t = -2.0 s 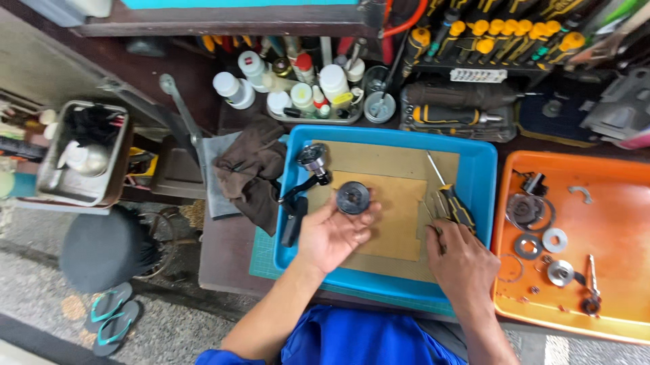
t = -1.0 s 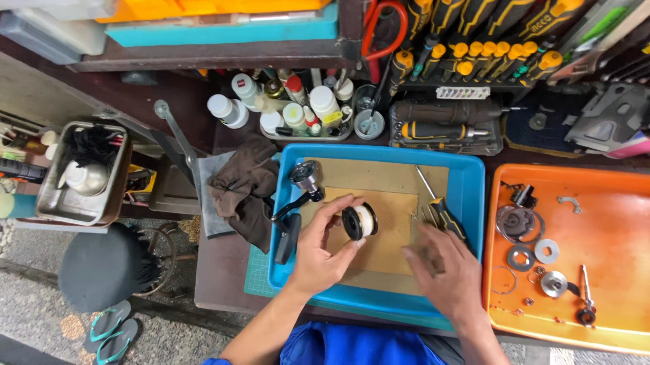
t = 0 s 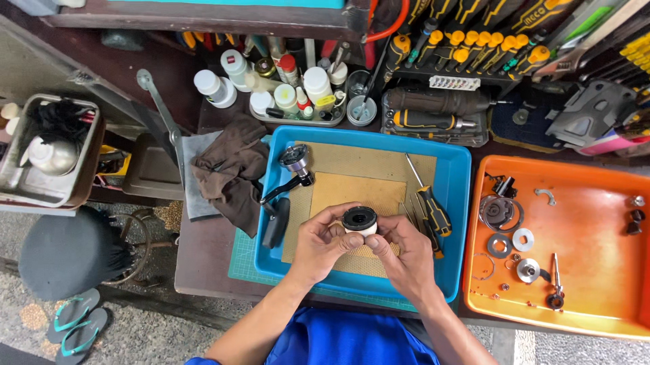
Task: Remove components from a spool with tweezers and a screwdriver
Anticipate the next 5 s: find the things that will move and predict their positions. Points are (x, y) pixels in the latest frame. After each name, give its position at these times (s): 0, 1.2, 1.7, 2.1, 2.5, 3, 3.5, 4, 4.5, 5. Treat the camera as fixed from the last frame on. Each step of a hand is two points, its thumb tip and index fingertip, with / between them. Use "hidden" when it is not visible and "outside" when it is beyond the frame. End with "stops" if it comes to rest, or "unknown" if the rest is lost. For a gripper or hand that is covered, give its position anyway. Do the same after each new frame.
black spool with white line: (360, 221) (370, 216) (368, 221) (380, 231) (464, 244) (554, 217) (537, 213) stops
reel side plate with black crank handle: (290, 181) (290, 181) (290, 181) (290, 181) (290, 181) (290, 181) (290, 181) (290, 181) (285, 177) (330, 206)
left hand: (368, 240)/(357, 204) (387, 232)/(368, 198) (383, 233)/(364, 207) (389, 241)/(383, 217) (431, 266)/(434, 226) (421, 256)/(421, 229) (398, 250)/(392, 228) (358, 238)/(356, 222) (272, 208)/(266, 195) (329, 215)/(326, 219)
right hand: (370, 237)/(371, 225) (388, 226)/(389, 201) (385, 229)/(385, 207) (375, 248)/(393, 216) (464, 259)/(489, 234) (546, 228)/(591, 208) (548, 223)/(601, 204) (388, 241)/(385, 219) (291, 180)/(305, 172) (328, 193)/(337, 199)

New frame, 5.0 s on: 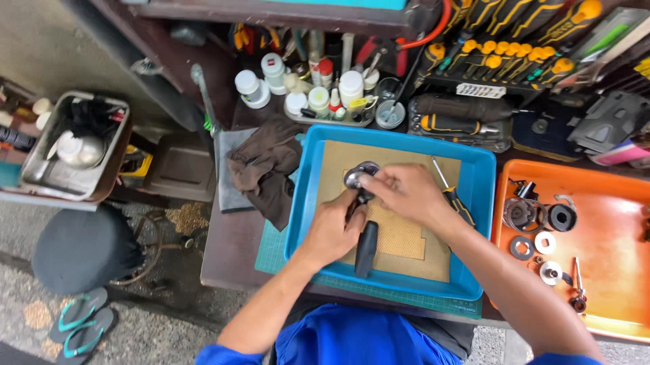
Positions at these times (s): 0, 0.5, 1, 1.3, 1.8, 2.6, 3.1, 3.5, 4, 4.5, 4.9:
reel side plate with black crank handle: (361, 203) (364, 217) (352, 218) stops
black-handled tweezers: (436, 221) (436, 221) (436, 221) (436, 221) (426, 220) (406, 218) (387, 205) (390, 202) stops
left hand: (362, 209)/(359, 213) (372, 213)/(371, 221) (367, 204)/(366, 218) (365, 200)/(362, 215) (367, 196)/(366, 215) (365, 211)/(363, 219) (365, 214)/(364, 223) (367, 211)/(363, 223) (366, 209)/(360, 221) stops
right hand: (364, 186)/(372, 193) (382, 222)/(379, 203) (453, 220)/(458, 215) (436, 221)/(445, 210) (436, 221)/(435, 207) (398, 212)/(392, 208) (382, 202)/(384, 200) (378, 203)/(381, 199) (378, 204)/(382, 202) stops

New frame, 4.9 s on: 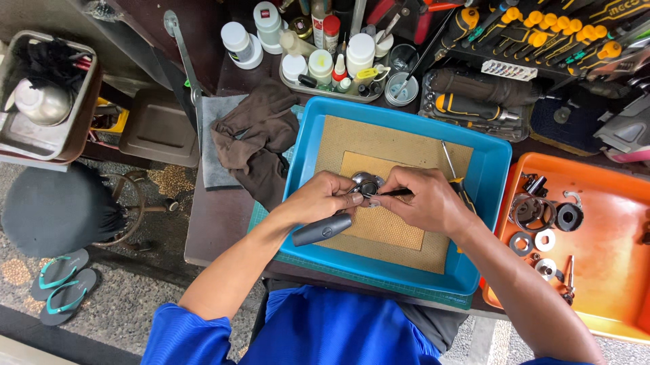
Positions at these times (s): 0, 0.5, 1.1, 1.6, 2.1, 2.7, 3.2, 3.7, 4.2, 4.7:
reel side plate with black crank handle: (351, 201) (351, 201) (353, 197) (354, 200) (355, 198) (372, 192) (383, 179) (384, 178) (371, 192) (378, 179)
black-handled tweezers: (396, 193) (396, 191) (398, 192) (406, 196) (385, 197) (435, 215) (413, 214) (413, 213) (419, 214) (439, 208)
left hand: (364, 197)/(355, 211) (363, 198)/(355, 211) (364, 195)/(359, 207) (363, 197)/(361, 207) (366, 195)/(363, 206) (381, 202)/(375, 205) (390, 204)/(374, 199) (388, 206)/(375, 194) (374, 194)/(373, 210) (382, 199)/(384, 190)
right hand: (380, 198)/(383, 193) (377, 198)/(381, 193) (376, 198)/(381, 191) (385, 190)/(378, 179) (380, 179)/(372, 175) (413, 210)/(412, 186) (389, 193)/(380, 188) (389, 197)/(380, 193) (394, 211)/(401, 190) (421, 207)/(424, 196)

